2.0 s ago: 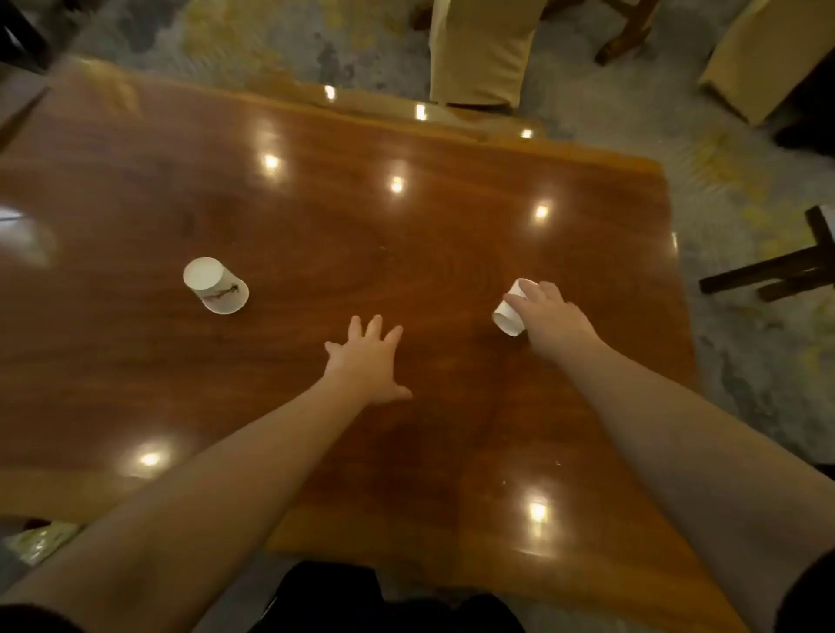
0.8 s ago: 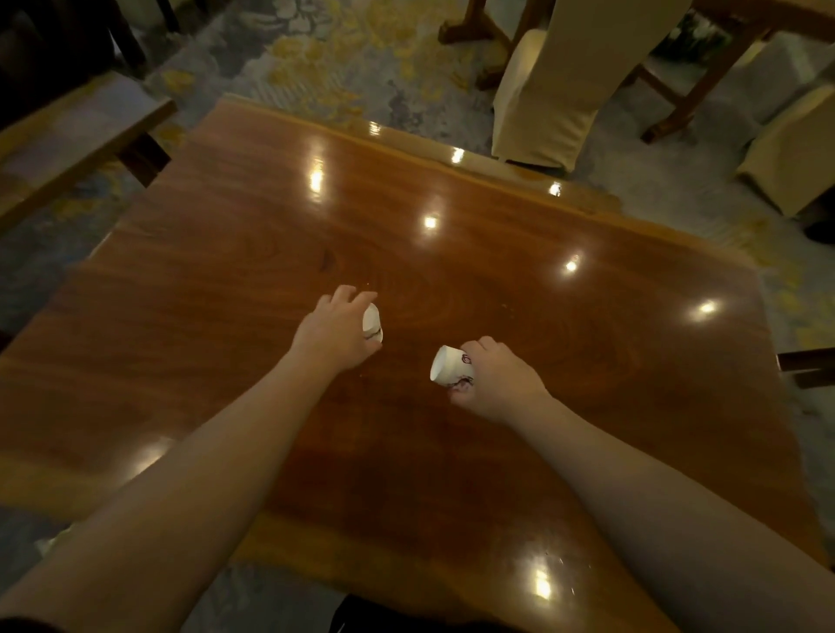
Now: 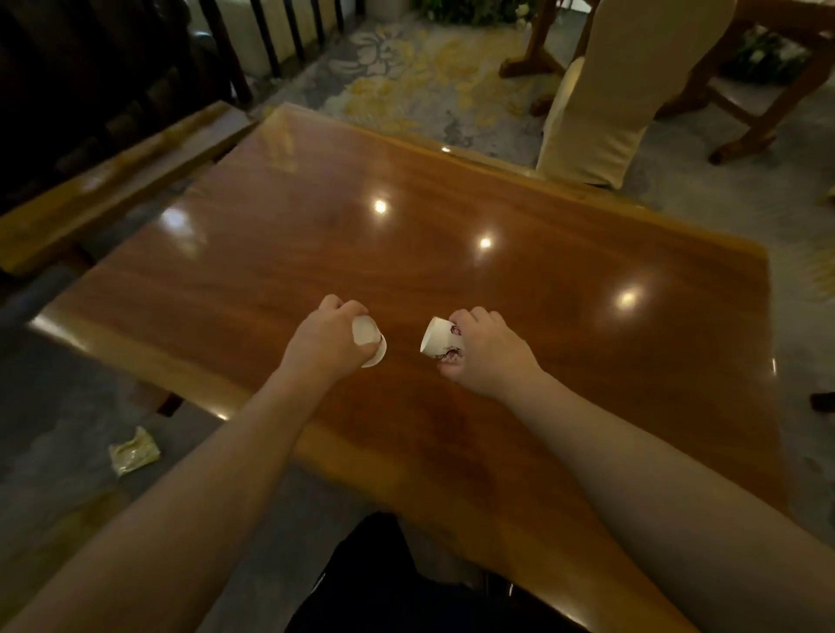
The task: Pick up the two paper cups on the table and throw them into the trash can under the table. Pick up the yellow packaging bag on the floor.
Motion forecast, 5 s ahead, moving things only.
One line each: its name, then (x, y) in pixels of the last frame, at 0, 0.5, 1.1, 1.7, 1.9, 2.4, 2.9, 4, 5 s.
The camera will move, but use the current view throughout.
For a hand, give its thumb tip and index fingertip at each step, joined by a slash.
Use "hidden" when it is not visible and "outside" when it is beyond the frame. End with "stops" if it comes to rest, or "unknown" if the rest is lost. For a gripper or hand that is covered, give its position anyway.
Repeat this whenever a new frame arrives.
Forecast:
white printed paper cup: (442, 339) (508, 478) outside outside outside outside outside hidden hidden
white printed paper cup: (368, 341) (418, 480) outside outside outside outside outside hidden hidden
left hand: (380, 344)/(365, 311) (440, 492)/(415, 440) outside outside outside outside/(559, 622) outside/(534, 628) outside outside
right hand: (439, 365)/(453, 319) (513, 525)/(521, 458) outside outside outside outside outside outside outside

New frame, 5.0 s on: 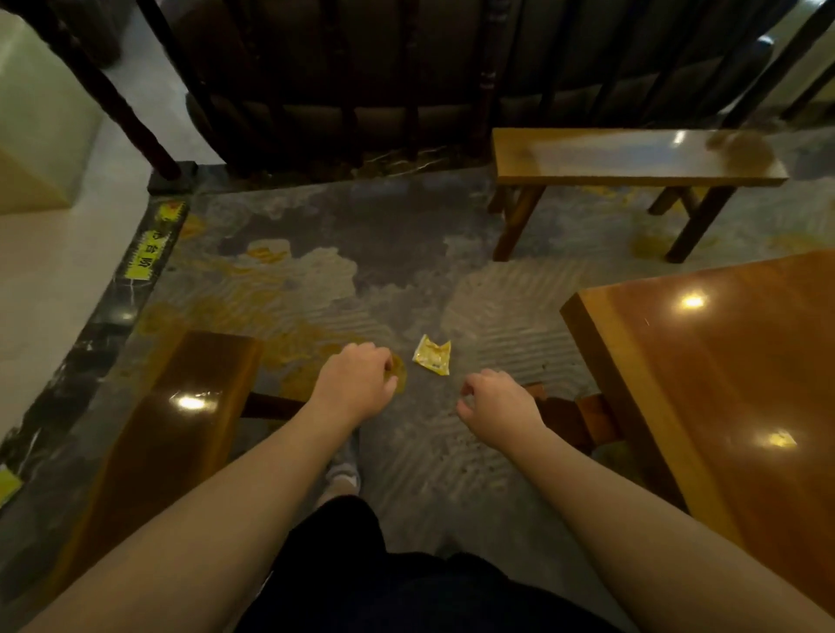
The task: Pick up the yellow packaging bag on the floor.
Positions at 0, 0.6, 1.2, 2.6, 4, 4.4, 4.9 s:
yellow packaging bag: (433, 355) (433, 355) (433, 355) (454, 142) (834, 56) outside outside
left hand: (397, 374)/(389, 366) (413, 302)/(410, 295) (434, 345)/(438, 332) (440, 156)/(427, 157) (805, 63)/(795, 52) outside outside
right hand: (458, 401)/(464, 394) (457, 316)/(465, 320) (468, 369)/(469, 356) (511, 191)/(517, 196) outside outside outside

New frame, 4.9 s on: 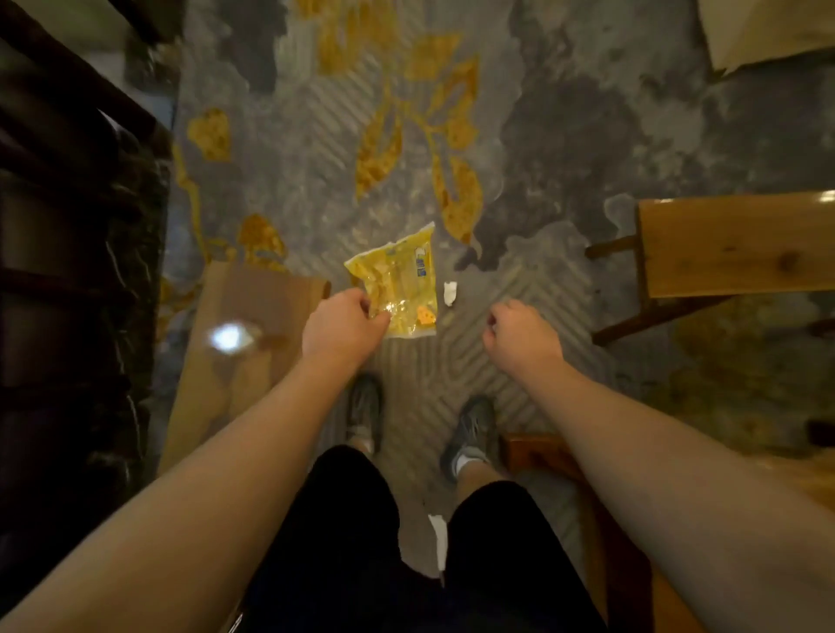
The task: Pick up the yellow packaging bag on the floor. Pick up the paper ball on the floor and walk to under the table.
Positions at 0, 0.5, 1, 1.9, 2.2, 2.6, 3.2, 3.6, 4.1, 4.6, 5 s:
yellow packaging bag: (398, 283) (401, 263) (398, 289) (514, 135) (806, 282) outside outside outside outside outside outside
white crumpled paper ball: (450, 292) (450, 292) (444, 305) (631, 238) outside outside outside hidden hidden hidden hidden
left hand: (388, 310)/(370, 317) (397, 277)/(387, 281) (394, 302)/(387, 305) (483, 159)/(454, 158) (718, 299)/(652, 272) outside outside outside outside outside outside
right hand: (488, 325)/(495, 323) (449, 297)/(453, 291) (446, 307)/(447, 302) (627, 257)/(631, 247) outside outside outside unknown

